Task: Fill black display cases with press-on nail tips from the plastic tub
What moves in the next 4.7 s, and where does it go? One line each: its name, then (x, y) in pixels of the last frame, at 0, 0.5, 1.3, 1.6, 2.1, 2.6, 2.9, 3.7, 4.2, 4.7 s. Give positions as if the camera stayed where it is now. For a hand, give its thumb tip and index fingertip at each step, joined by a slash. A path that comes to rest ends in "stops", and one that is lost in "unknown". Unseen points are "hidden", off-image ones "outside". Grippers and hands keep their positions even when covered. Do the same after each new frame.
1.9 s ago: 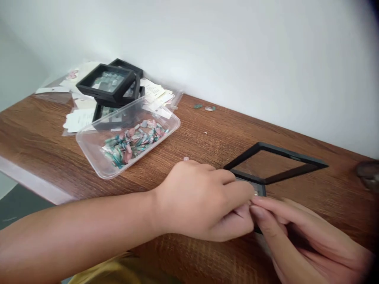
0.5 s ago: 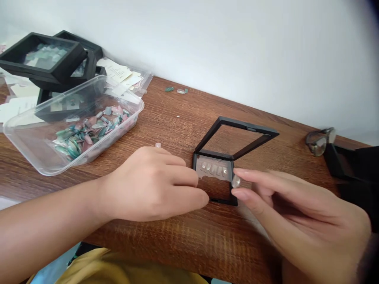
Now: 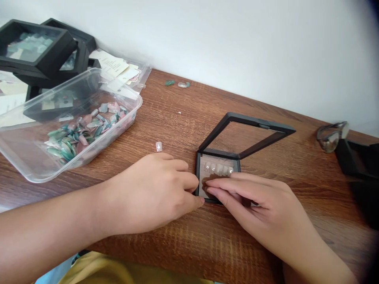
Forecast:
left hand: (189, 203)/(195, 202) (196, 204)/(194, 204) (198, 204)/(200, 205) (196, 204)/(199, 207) (195, 198)/(199, 180) (198, 198)/(197, 189) (197, 198)/(196, 188) (196, 200)/(199, 186) (194, 198)/(198, 186) (195, 197)/(207, 178)
right hand: (217, 185)/(208, 190) (217, 190)/(208, 193) (218, 193)/(207, 194) (216, 189)/(207, 185) (222, 181)/(205, 165) (218, 175)/(205, 157) (223, 181)/(215, 164) (216, 186)/(209, 175) (236, 174)/(233, 164) (221, 167)/(221, 163)

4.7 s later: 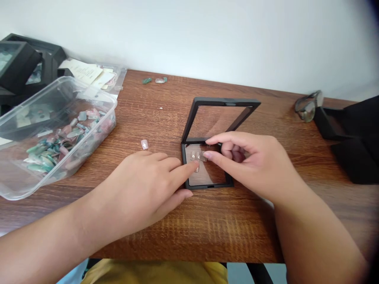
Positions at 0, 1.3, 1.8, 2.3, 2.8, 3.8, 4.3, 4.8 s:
translucent jeweled nail tip: (197, 168) (197, 168) (197, 168) (197, 168) (197, 168) (196, 164) (193, 163) (187, 162)
left hand: (187, 187)/(195, 166) (186, 185)/(191, 162) (185, 186)/(191, 162) (185, 186)/(191, 162) (186, 189)/(194, 164) (186, 188)/(187, 171) (182, 184)/(184, 179) (182, 186)/(175, 186)
right hand: (207, 154)/(207, 150) (201, 154)/(201, 152) (209, 152)/(210, 149) (205, 151)/(207, 147) (210, 154)/(212, 146) (198, 167)/(197, 161) (197, 166)/(194, 160) (191, 164)/(190, 160)

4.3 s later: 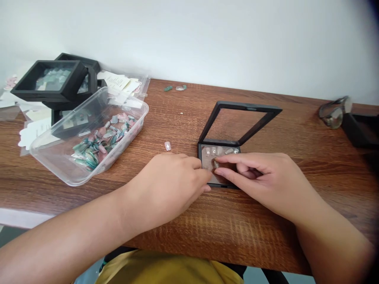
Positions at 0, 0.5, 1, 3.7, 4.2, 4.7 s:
left hand: (204, 184)/(204, 180) (204, 186)/(197, 186) (212, 195)/(212, 193) unknown
right hand: (219, 168)/(214, 163) (213, 166)/(210, 162) (227, 165)/(222, 163) unknown

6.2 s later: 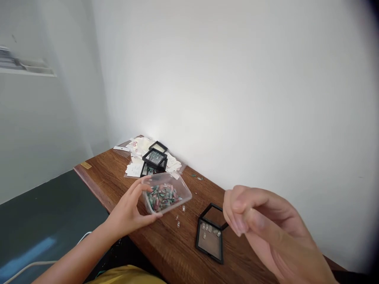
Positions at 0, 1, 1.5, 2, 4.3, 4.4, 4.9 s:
translucent jeweled nail tip: hidden (358, 267) (298, 243) hidden hidden hidden hidden
left hand: (157, 212)/(151, 194) (169, 246)/(175, 207) unknown
right hand: (239, 206)/(232, 216) (347, 255)/(343, 268) (297, 242)/(288, 246) (259, 229)/(253, 234) (245, 227)/(240, 231) stops

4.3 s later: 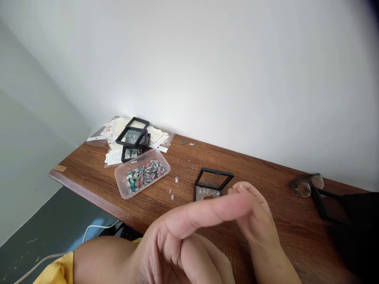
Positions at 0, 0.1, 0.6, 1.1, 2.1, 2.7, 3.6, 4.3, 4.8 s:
translucent jeweled nail tip: hidden hidden hidden hidden hidden hidden (221, 192) (199, 202) (199, 203)
right hand: (238, 186)/(234, 191) (239, 185)/(233, 191) (238, 185)/(232, 190) (235, 186)/(230, 190) (237, 188)/(232, 193) (237, 189)/(231, 194) (222, 190)/(219, 193) (203, 204)/(199, 204) (204, 204)/(201, 204)

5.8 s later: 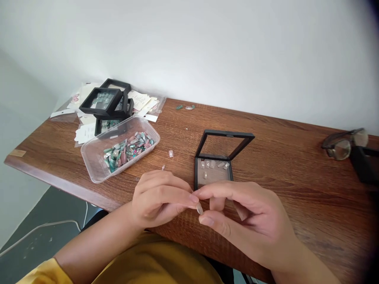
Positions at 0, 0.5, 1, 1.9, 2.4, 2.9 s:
translucent jeweled nail tip: (200, 208) (218, 176) (214, 180) (204, 171) (204, 173) (201, 176)
left hand: (194, 204)/(194, 202) (200, 195)/(194, 188) (210, 225)/(225, 229) (213, 229)/(226, 237) (212, 230)/(220, 235) (204, 214)/(209, 218)
right hand: (197, 210)/(194, 200) (217, 180)/(213, 172) (217, 182)/(215, 182) (205, 175)/(206, 173) (207, 174)/(205, 171) (241, 157)/(235, 155)

